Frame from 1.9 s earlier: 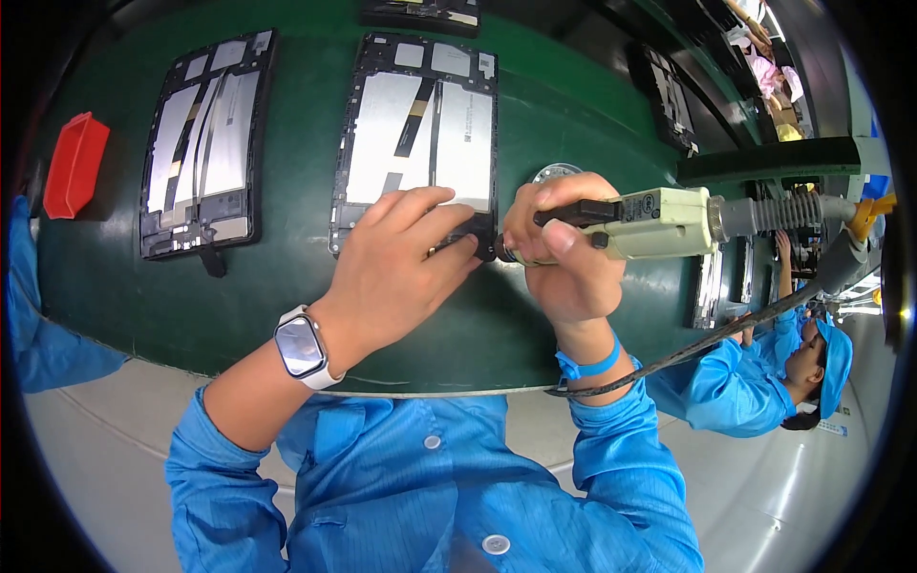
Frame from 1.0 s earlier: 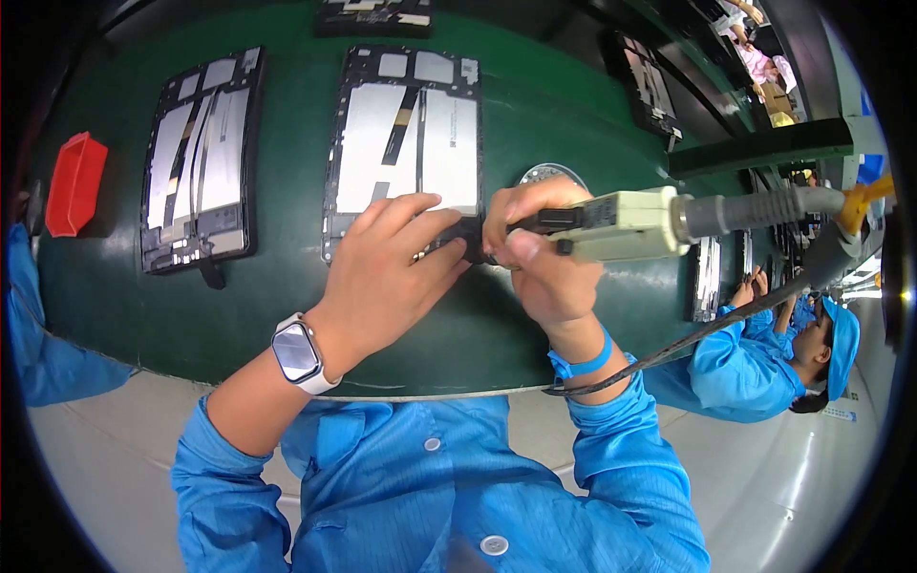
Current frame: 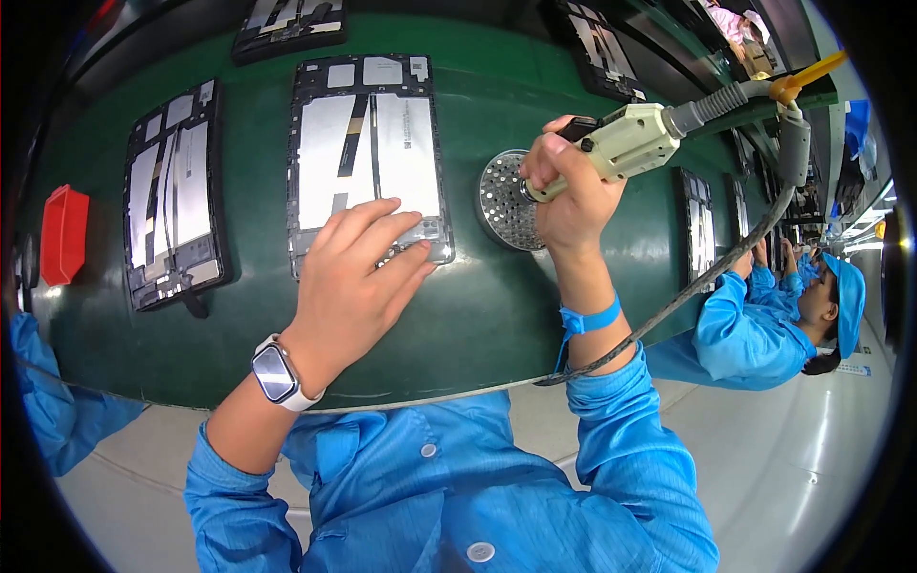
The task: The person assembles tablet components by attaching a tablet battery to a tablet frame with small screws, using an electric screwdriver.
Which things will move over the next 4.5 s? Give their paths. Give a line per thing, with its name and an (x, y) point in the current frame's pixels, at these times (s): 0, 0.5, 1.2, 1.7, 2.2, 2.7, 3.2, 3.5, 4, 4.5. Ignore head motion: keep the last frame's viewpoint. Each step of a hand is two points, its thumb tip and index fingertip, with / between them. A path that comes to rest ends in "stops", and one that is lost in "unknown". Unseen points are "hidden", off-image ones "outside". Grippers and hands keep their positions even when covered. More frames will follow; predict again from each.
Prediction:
pale green electric screwdriver: (620, 145) (630, 180) (538, 201) (641, 187) (617, 190) (622, 186) (623, 173) (642, 176) (604, 128) (583, 134)
black tablet frame with silver panel: (368, 160) (368, 160) (368, 160) (368, 160) (368, 160) (374, 154) (383, 154) (355, 61) outside outside
black tablet frame with silver panel: (291, 23) (291, 23) (291, 23) (291, 23) (291, 23) (291, 23) (291, 23) (291, 23) (205, 24) (191, 26)
left hand: (420, 270)/(419, 250) (378, 277)/(370, 238) (392, 284)/(389, 246) (383, 278)/(388, 254) (378, 280)/(384, 259) (383, 281)/(386, 258) (378, 289)/(384, 259) (345, 149)/(349, 127) (177, 46)/(157, 48) (147, 58)/(146, 66)
right hand: (553, 138)/(549, 124) (534, 183)/(526, 139) (403, 245)/(411, 207) (534, 196)/(539, 158) (493, 199)/(511, 162) (497, 190)/(517, 156) (515, 172)/(524, 142) (546, 163)/(549, 137) (524, 132)/(519, 112) (509, 140)/(511, 126)

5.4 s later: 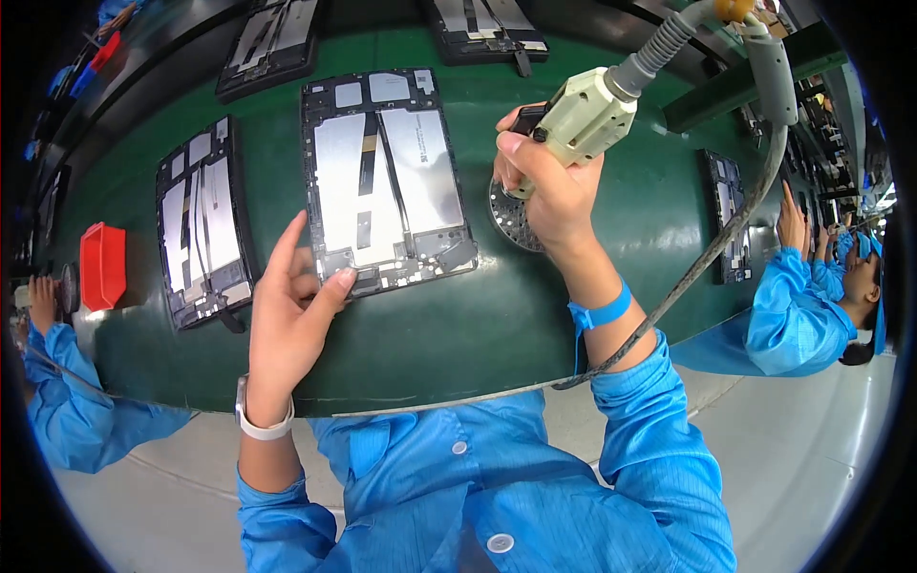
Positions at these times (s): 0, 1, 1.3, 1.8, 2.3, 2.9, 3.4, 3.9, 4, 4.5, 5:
pale green electric screwdriver: (580, 122) (618, 189) (613, 188) (595, 196) (620, 175) (616, 151) (616, 151) (624, 175) (583, 180) (554, 211) (641, 176)
left hand: (338, 280)/(307, 224) (450, 276)/(452, 261) (445, 283)/(447, 269) (445, 281)/(450, 267) (442, 284)/(446, 268) (445, 282)/(449, 266) (446, 282)/(449, 266) (423, 304)/(449, 276) (426, 304)/(442, 276) (425, 302)/(435, 277) (424, 293)/(430, 263)
right hand: (506, 139)/(505, 124) (520, 215)/(504, 175) (510, 223)/(505, 180) (486, 234)/(487, 199) (525, 203)/(522, 169) (543, 157)/(543, 140) (545, 156)/(539, 140) (529, 190)/(520, 147) (476, 220)/(470, 173) (427, 256)/(425, 217) (554, 185)/(531, 142)

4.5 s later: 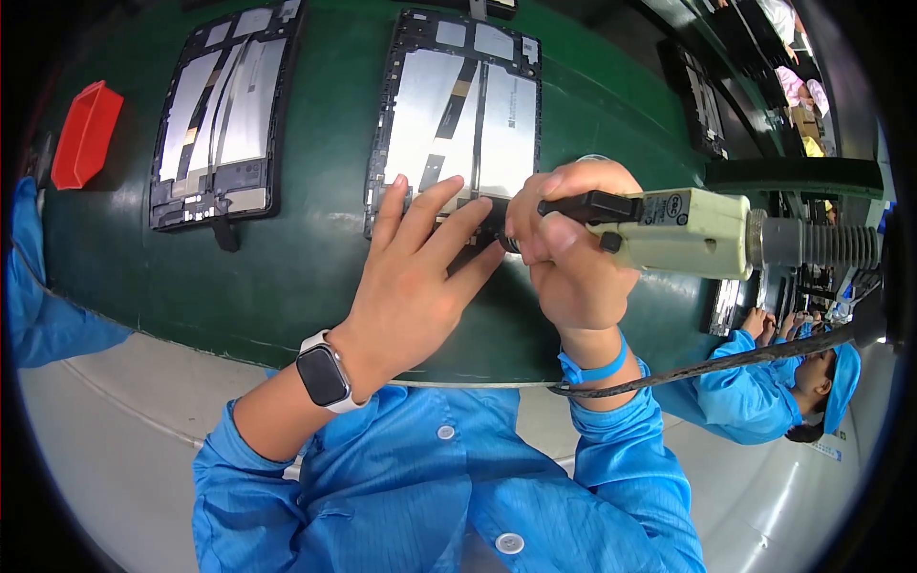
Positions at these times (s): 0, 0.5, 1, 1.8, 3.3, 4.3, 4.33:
pale green electric screwdriver: (676, 233) (751, 237) (734, 225) (737, 224) (699, 182) (715, 215) (714, 212)
black tablet frame with silver panel: (458, 126) (458, 126) (458, 126) (458, 126) outside outside outside
black tablet frame with silver panel: (466, 4) (466, 4) (466, 4) (466, 4) (466, 4) (431, 62) (439, 78)
left hand: (470, 272)/(488, 250) (467, 262)/(488, 233) (451, 255)/(471, 236) (451, 251)/(470, 231) outside (326, 81)/(321, 49) (350, 122)/(332, 74)
right hand: (526, 227)/(544, 187) (683, 212)/(672, 166) (659, 191)/(651, 154) (653, 191)/(654, 153) (634, 161)/(632, 145) (649, 190)/(652, 160) (649, 190)/(652, 159)

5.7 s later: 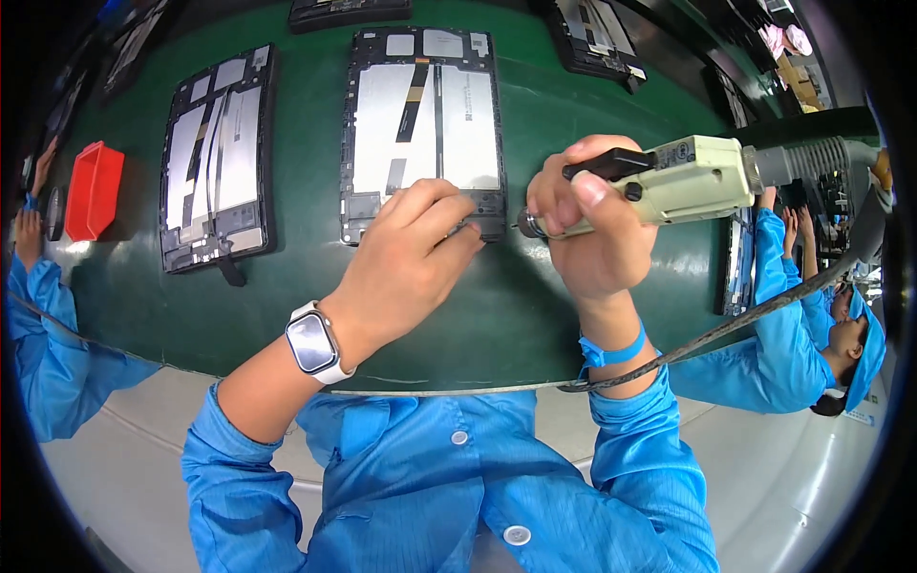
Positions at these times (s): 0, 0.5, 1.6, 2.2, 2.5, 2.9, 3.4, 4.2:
pale green electric screwdriver: (676, 182) (662, 179) (710, 191) (686, 184) (685, 186) (650, 153) (603, 159) (705, 200)
left hand: (464, 252)/(468, 232) (467, 250)/(471, 235) (468, 246)/(471, 230) (464, 248)/(468, 229) (444, 249)/(465, 230) (426, 258)/(454, 232) (440, 250)/(456, 221) (433, 248)/(441, 225)
right hand: (577, 189)/(577, 153) (550, 187)/(550, 157) (649, 173)/(638, 147) (618, 175)/(610, 158) (615, 177)/(613, 154) (533, 164)/(516, 125) (478, 182)/(477, 149) (611, 191)/(605, 156)

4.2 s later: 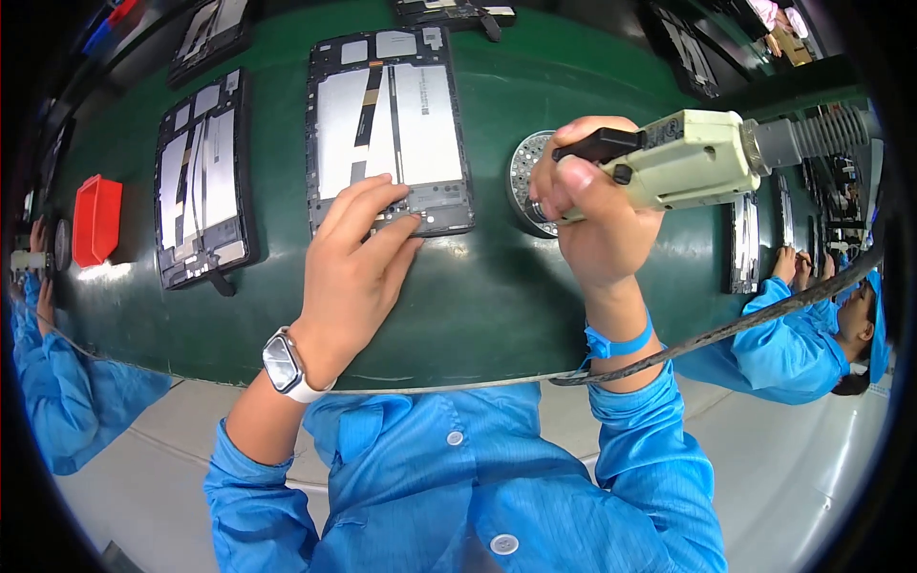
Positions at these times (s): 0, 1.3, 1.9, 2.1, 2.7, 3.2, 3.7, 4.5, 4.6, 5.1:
pale green electric screwdriver: (679, 162) (646, 165) (656, 126) (641, 113) (651, 128) (655, 124) (660, 140) (618, 156) (616, 156) (704, 137)
black tablet frame with silver panel: (387, 132) (247, 7) (175, 41) stops
black tablet frame with silver panel: (453, 9) (453, 9) outside outside (424, 16) (403, 120) (406, 127) (414, 124) stops
left hand: (409, 245)/(412, 222) (213, 39)/(207, 29) (405, 25)/outside outside (323, 37)/(316, 25) (385, 268)/(410, 249) (434, 243)/(440, 227) (441, 246)/(438, 224) (441, 245)/(440, 223) (465, 232)/(466, 211)
right hand: (571, 165)/(562, 129) (558, 160)/(575, 131) (584, 123)/(587, 105) (572, 114)/(576, 100) (573, 124)/(577, 107) (571, 121)/(575, 101) (571, 135)/(580, 112) (503, 180)/(495, 147) (496, 183)/(493, 149) (607, 122)/(599, 98)

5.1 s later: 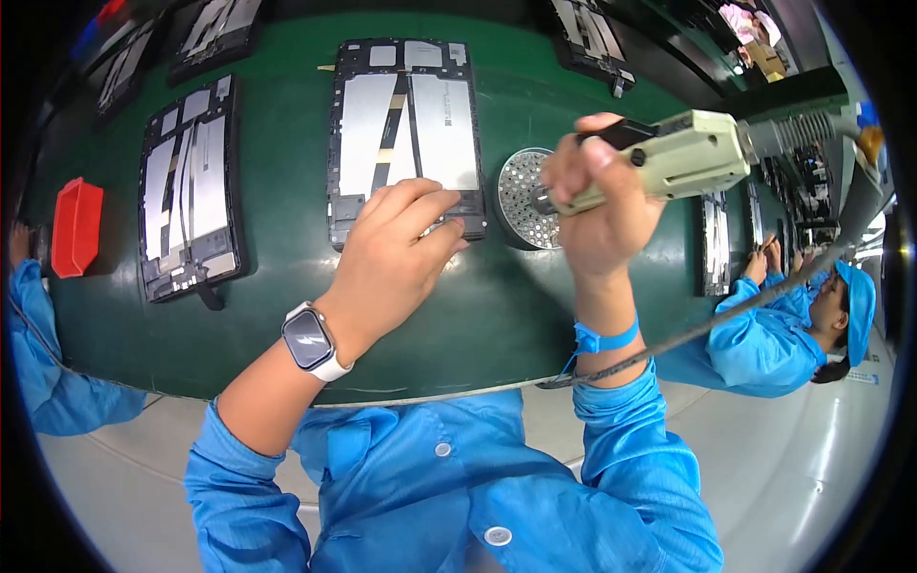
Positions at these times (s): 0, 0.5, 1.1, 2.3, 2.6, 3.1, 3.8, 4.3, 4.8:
pale green electric screwdriver: (679, 158) (643, 137) (674, 155) (622, 154) (648, 155) (634, 151) (653, 134) (621, 120) (639, 140)
black tablet frame with silver panel: (405, 140) (405, 140) (405, 140) (405, 140) (405, 140) (405, 140) (342, 42) (295, 11) (295, 11)
black tablet frame with silver panel: (589, 34) (589, 34) (589, 34) (589, 34) (589, 34) (589, 34) (589, 34) (589, 34) outside
left hand: (451, 247)/(452, 227) (452, 251)/(451, 229) (429, 254)/(451, 234) (430, 236)/(435, 213) (426, 249)/(432, 223) (425, 248)/(426, 227) (314, 96)/(319, 71) (437, 61)/(434, 22) (454, 9)/(443, 3)
right hand: (590, 145)/(583, 122) (579, 132)/(577, 119) (582, 144)/(573, 119) (515, 162)/(515, 134) (554, 151)/(552, 125) (537, 152)/(545, 128) (584, 128)/(580, 108) (554, 120)/(551, 108) (580, 131)/(589, 114)

